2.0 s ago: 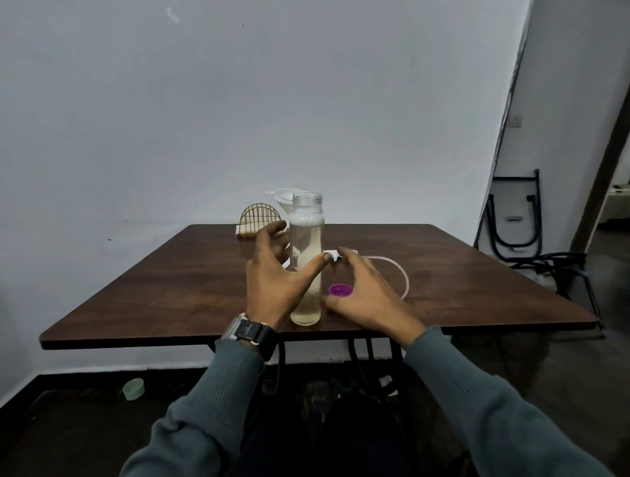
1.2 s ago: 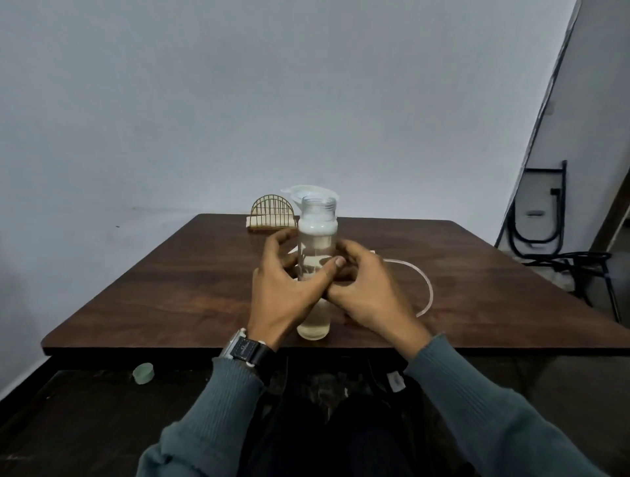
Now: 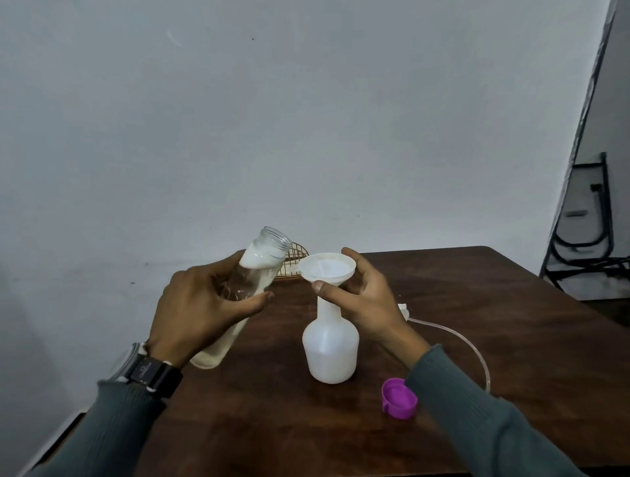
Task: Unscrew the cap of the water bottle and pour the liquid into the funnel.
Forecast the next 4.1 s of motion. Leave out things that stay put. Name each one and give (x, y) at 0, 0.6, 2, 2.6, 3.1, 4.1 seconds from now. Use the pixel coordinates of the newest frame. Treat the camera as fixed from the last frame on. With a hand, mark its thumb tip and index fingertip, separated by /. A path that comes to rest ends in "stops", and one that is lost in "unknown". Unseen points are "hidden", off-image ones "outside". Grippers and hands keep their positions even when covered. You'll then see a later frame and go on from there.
clear water bottle: (241, 294) (253, 268) (258, 259) stops
left hand: (275, 295)/(260, 256) (281, 275)/(278, 238) (283, 273)/(285, 232) (280, 275)/(286, 233) stops

